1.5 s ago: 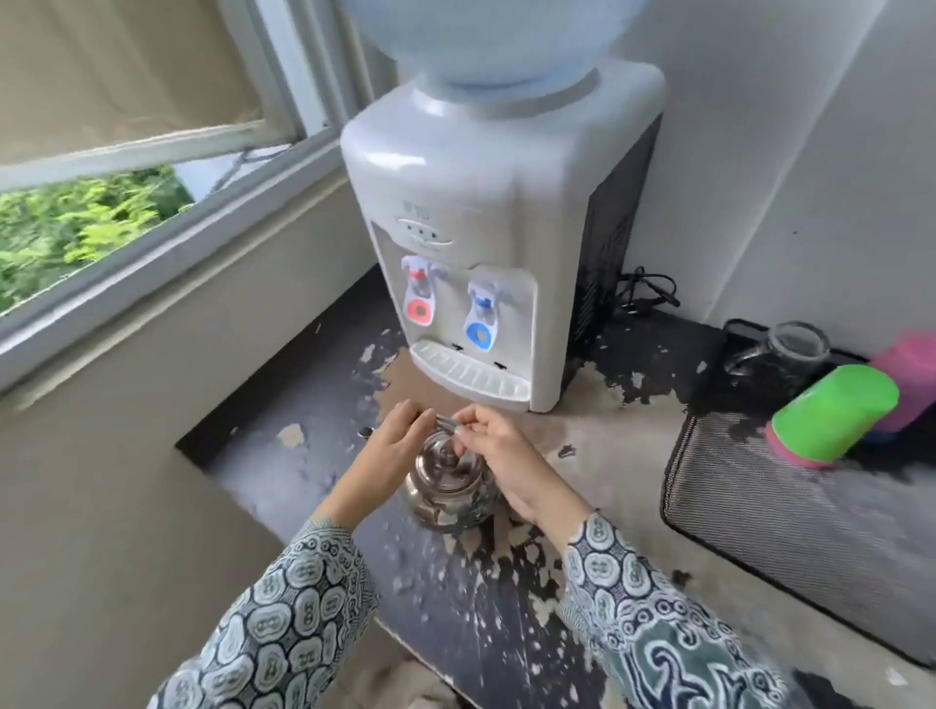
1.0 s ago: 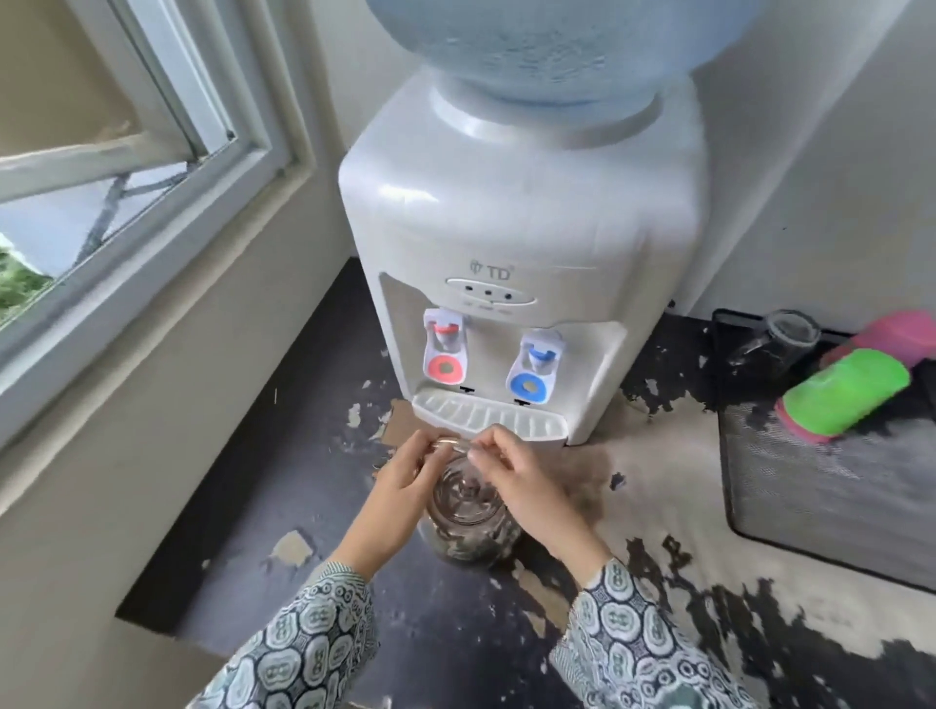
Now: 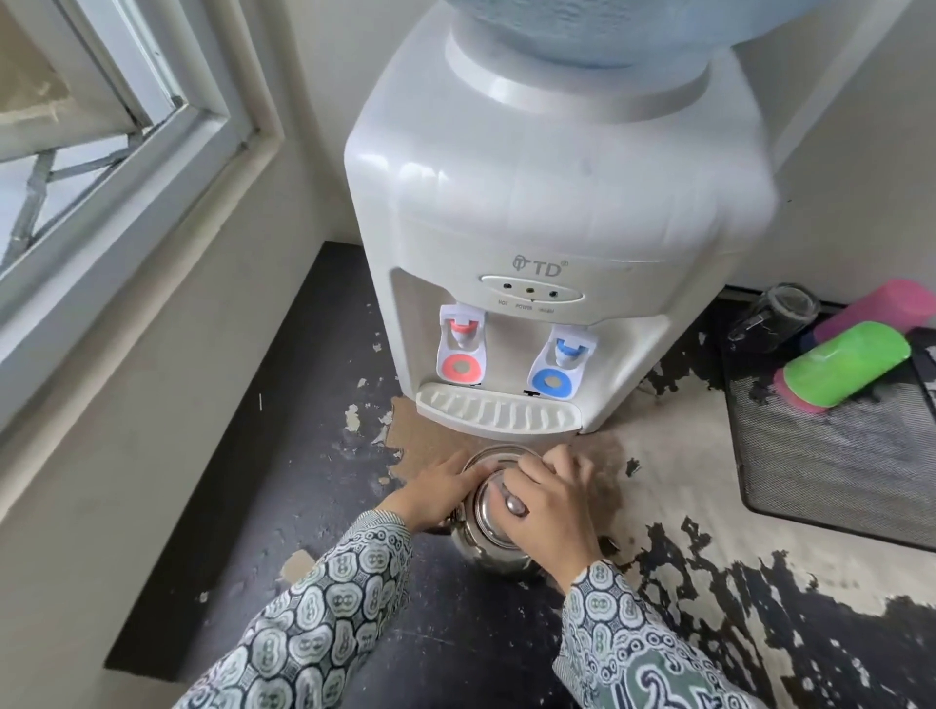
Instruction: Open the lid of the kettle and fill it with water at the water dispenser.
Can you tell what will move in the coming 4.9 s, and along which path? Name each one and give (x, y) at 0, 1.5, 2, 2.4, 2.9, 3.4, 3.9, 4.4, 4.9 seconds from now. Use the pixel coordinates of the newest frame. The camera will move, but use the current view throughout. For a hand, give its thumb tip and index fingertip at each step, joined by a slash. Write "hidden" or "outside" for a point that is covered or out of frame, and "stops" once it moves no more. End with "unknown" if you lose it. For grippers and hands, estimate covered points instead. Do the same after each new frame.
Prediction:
steel kettle with strainer: (494, 523) (495, 489) (510, 496) (513, 490) (525, 435) (533, 430) (533, 427) (540, 426) (544, 430)
round steel kettle lid: (505, 506) (583, 523) stops
blue dispenser tap lever: (553, 380) (553, 380) (553, 380) (553, 380) (553, 380) (553, 380) (553, 381) (568, 384) (573, 386)
left hand: (498, 459)/(489, 451) (463, 471)/(443, 481) (504, 495)/(492, 505) (476, 455)/(474, 440) (522, 421)/(469, 395) (560, 474)/(474, 384) (573, 469)/(494, 377) (582, 453)/(505, 366) (581, 455)/(513, 374)
right hand: (498, 476)/(515, 494) (569, 529)/(593, 521) (547, 479)/(553, 480) (529, 550)/(559, 461) (585, 432)/(572, 399) (595, 413)/(592, 381) (559, 375)/(562, 388) (588, 374)/(562, 402) (600, 417)/(590, 389)

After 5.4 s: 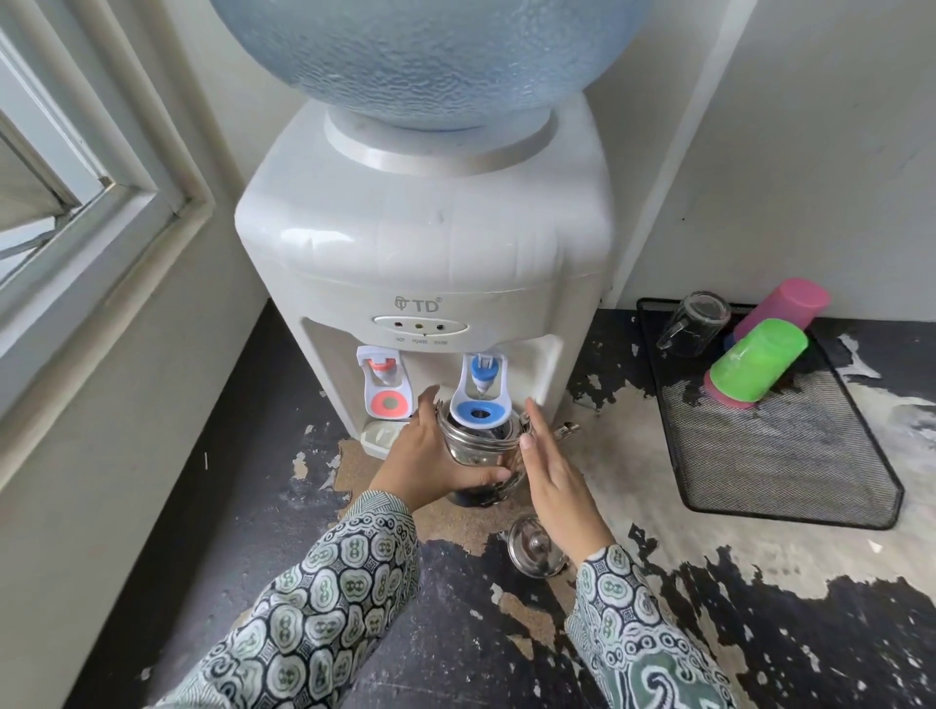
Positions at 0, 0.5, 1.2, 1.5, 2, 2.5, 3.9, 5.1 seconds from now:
steel kettle with strainer: (480, 453) (481, 456) (480, 455) (481, 455) (481, 456) (478, 455) (474, 458) (427, 547)
left hand: (511, 477)/(445, 388) (510, 471)/(456, 404) (501, 471)/(457, 407) (500, 468)/(457, 408) (498, 472)/(454, 406) (505, 475)/(453, 404) (509, 483)/(454, 412) (469, 598)/(383, 503)
right hand: (520, 436)/(526, 392) (524, 433)/(525, 392) (520, 439)/(523, 392) (519, 438)/(521, 390) (521, 439)/(518, 394) (522, 406)/(517, 414) (497, 418)/(493, 413) (457, 551)/(493, 493)

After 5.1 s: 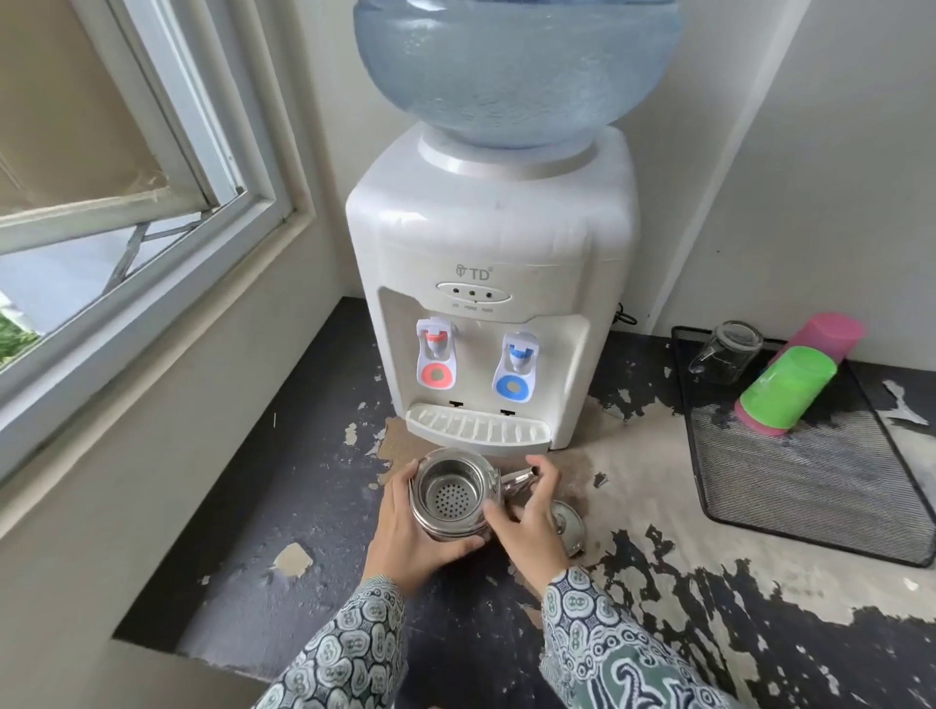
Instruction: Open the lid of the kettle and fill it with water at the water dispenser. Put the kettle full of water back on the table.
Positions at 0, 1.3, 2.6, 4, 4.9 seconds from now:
steel kettle with strainer: (455, 498) (429, 498) (431, 506) hidden hidden
round steel kettle lid: (562, 528) (428, 487) (433, 485) hidden hidden
left hand: (488, 546)/(420, 461) (457, 534)/(419, 461) (438, 481)/(448, 456) unknown
right hand: (482, 504)/(518, 459) (437, 480)/(428, 454) (469, 460)/(478, 454) unknown

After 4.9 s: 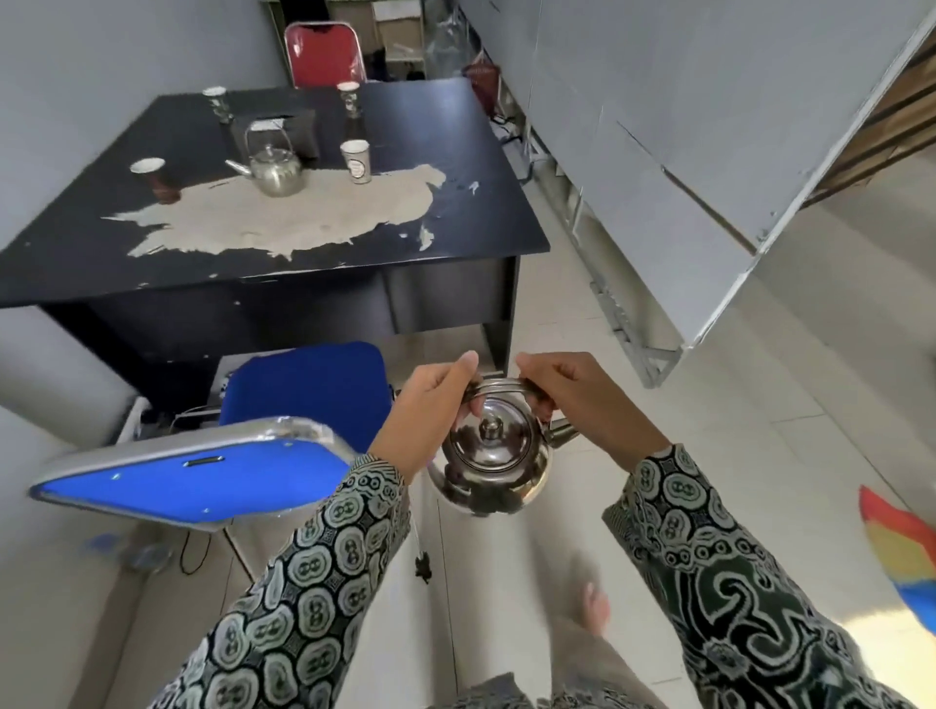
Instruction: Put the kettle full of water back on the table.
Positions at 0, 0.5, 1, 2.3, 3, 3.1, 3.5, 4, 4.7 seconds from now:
steel kettle with strainer: (490, 456) (623, 254) (630, 165) (532, 57) (430, 66) (418, 74) (372, 85) (342, 86) (312, 85)
round steel kettle lid: (491, 434) (620, 240) (630, 156) (527, 53) (426, 64) (414, 72) (368, 84) (336, 84) (305, 82)
left hand: (476, 349)/(485, 403) (602, 197)/(616, 224) (619, 143)/(636, 142) (521, 48)/(520, 42) (441, 73)/(422, 46) (431, 86)/(410, 56) (389, 104)/(364, 76) (348, 94)/(327, 83) (326, 106)/(302, 90)
right hand: (516, 352)/(525, 402) (624, 192)/(636, 219) (633, 123)/(632, 132) (518, 42)/(512, 45) (419, 61)/(411, 63) (409, 69)/(401, 73) (362, 74)/(357, 79) (331, 77)/(333, 84) (303, 72)/(303, 74)

